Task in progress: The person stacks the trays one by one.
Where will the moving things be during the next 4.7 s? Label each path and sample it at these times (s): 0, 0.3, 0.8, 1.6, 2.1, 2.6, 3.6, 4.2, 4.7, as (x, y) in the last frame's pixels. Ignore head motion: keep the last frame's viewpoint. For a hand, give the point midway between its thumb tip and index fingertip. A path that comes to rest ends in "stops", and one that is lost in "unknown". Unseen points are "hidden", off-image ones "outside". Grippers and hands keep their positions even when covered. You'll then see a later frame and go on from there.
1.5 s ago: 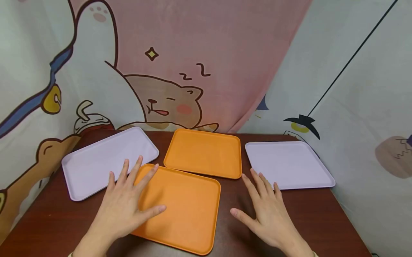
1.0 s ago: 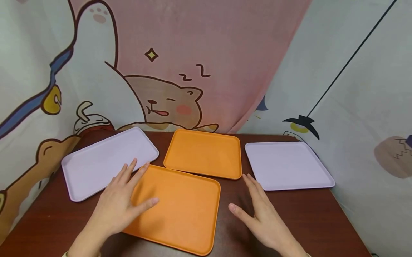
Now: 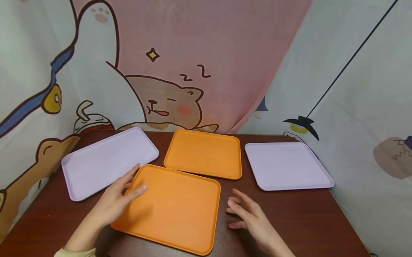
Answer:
orange plastic tray: (171, 207) (171, 207) (171, 207) (169, 208) (170, 209) (173, 207) (183, 206) (194, 209) (202, 211)
left hand: (145, 174) (140, 173) (138, 173) (137, 177) (137, 185) (137, 186) (142, 185) (152, 189) (159, 193)
right hand: (236, 196) (232, 198) (227, 200) (225, 201) (224, 205) (228, 204) (239, 203) (252, 204) (258, 205)

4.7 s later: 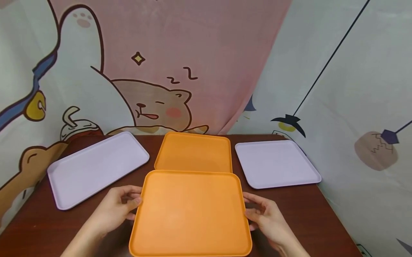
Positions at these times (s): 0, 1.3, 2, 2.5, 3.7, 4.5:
orange plastic tray: (192, 212) (198, 216) stops
left hand: (148, 196) (154, 203) (156, 204) (156, 203) (158, 201) (159, 197)

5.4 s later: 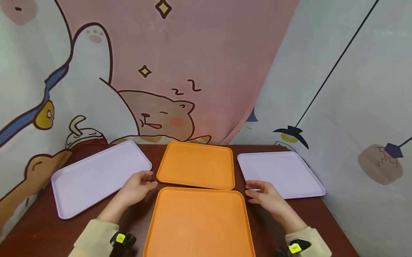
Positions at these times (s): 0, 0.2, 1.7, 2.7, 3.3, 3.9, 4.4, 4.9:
orange plastic tray: (197, 165) (197, 165) (197, 165) (197, 164) (199, 166) (197, 171) (198, 174) (198, 182)
left hand: (159, 179) (159, 174) (167, 160) (164, 165) (165, 166) (161, 170) (160, 172) (158, 180)
right hand: (251, 188) (248, 183) (238, 167) (239, 167) (243, 169) (243, 173) (246, 176) (248, 183)

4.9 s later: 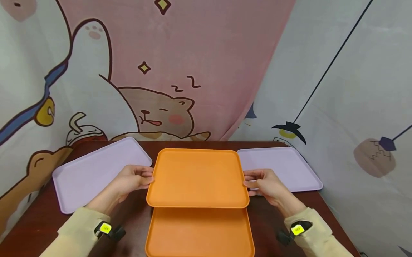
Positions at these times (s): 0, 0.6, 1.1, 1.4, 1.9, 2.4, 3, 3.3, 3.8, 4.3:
orange plastic tray: (198, 177) (199, 183) (202, 188) (203, 192) (203, 198) (202, 201) (203, 206) (202, 207) (202, 208) (202, 211)
left hand: (159, 176) (158, 181) (160, 186) (160, 189) (158, 195) (158, 198) (159, 203) (158, 203) (159, 204) (158, 208)
right hand: (247, 178) (250, 184) (255, 190) (256, 194) (257, 200) (257, 203) (257, 209) (257, 209) (257, 210) (256, 213)

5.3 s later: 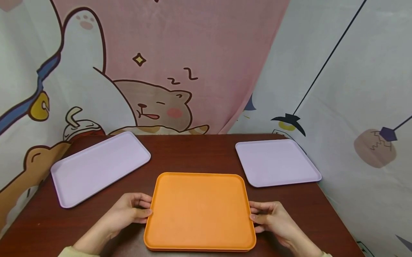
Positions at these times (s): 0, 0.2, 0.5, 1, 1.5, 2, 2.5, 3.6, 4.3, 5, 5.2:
orange plastic tray: (200, 209) (200, 209) (200, 209) (200, 209) (200, 211) (200, 211) (201, 210) (189, 210) stops
left hand: (157, 209) (157, 209) (158, 210) (157, 209) (157, 211) (158, 211) (158, 211) (148, 199) (116, 187) (79, 190) (72, 192)
right hand: (252, 210) (252, 210) (251, 211) (251, 211) (252, 212) (251, 212) (251, 212) (256, 194) (235, 165) (203, 150) (193, 148)

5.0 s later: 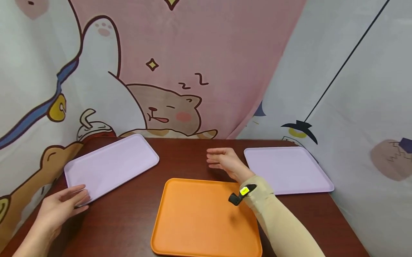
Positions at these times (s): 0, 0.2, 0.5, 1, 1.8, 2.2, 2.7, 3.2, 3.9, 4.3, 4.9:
lavender plastic tray: (111, 168) (111, 168) (111, 168) (111, 168) (112, 169) (115, 170) (116, 171) (120, 169) (134, 168) (142, 171) (158, 168)
left hand: (90, 190) (83, 192) (72, 194) (71, 195) (74, 196) (77, 196) (77, 196) (78, 193) (92, 189) (99, 186) (114, 180)
right hand: (211, 154) (202, 152) (186, 151) (167, 154) (160, 156) (162, 158) (164, 160) (170, 156) (184, 159) (191, 163) (208, 163)

